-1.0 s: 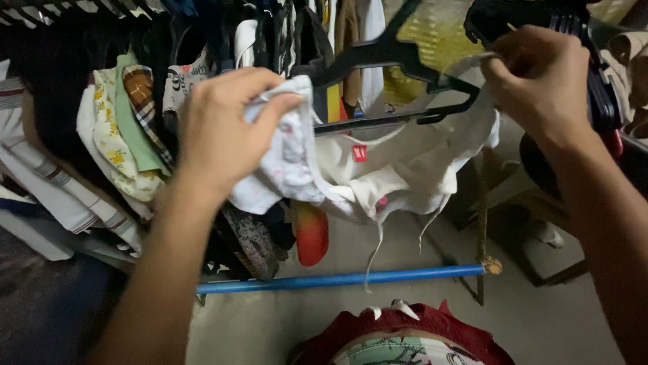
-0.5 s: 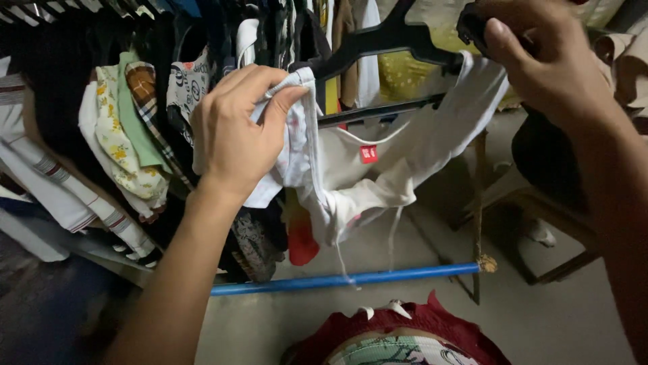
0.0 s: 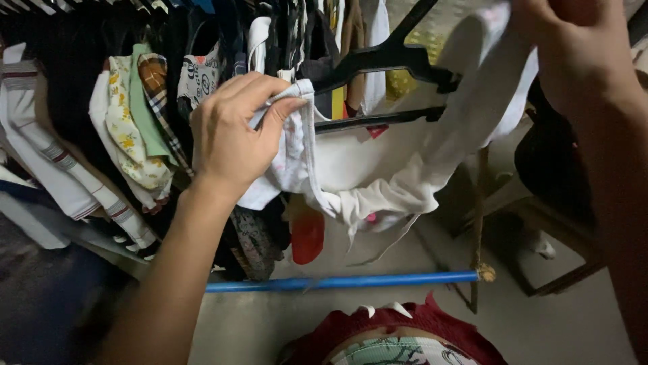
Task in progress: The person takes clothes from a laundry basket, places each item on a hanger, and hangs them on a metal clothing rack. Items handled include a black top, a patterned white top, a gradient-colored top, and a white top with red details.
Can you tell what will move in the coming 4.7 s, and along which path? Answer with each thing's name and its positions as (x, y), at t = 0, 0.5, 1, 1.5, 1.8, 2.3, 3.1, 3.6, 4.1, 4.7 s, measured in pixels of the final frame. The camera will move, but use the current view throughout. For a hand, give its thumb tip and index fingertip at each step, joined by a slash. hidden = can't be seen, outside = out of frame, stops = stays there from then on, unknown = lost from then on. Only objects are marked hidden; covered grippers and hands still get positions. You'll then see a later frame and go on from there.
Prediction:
white top with red details: (373, 182) (366, 181) (377, 182) (382, 207) (420, 222) (505, 211) (552, 210) (449, 182) (380, 140) (366, 127)
black plastic hanger: (385, 67) (369, 38) (401, 33) (426, 79) (466, 111) (558, 108) (573, 101) (450, 65) (370, 29) (349, 22)
left hand: (300, 96)/(289, 90) (274, 78)/(263, 78) (299, 95)/(299, 87) (328, 114)/(326, 109) (373, 141)/(371, 134) (467, 112)/(466, 96) (606, 107)/(588, 108) (455, 82)/(458, 76) (373, 42)/(364, 31) (352, 30)/(354, 28)
right hand: outside (498, 52)/(490, 43) (532, 43)/(528, 42) (541, 133)/(514, 106) (571, 150)/(550, 140) outside/(638, 145) outside/(630, 160) (549, 150)/(529, 136) (448, 113)/(439, 112) (425, 93)/(416, 96)

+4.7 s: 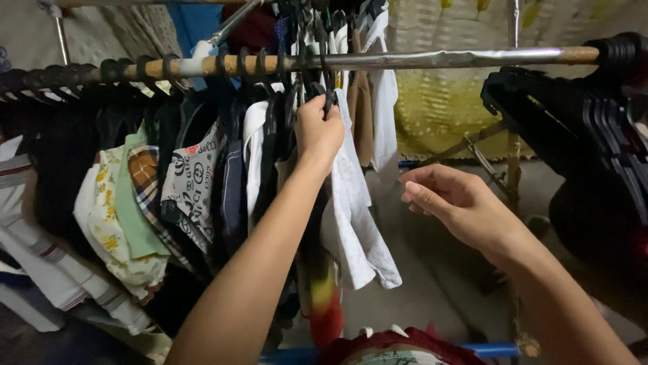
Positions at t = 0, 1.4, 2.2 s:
left hand: (332, 110)/(335, 106) (307, 158)/(313, 145) (360, 185)/(358, 166)
right hand: (411, 189)/(403, 186) (443, 181)/(431, 181) (496, 148)/(476, 148)

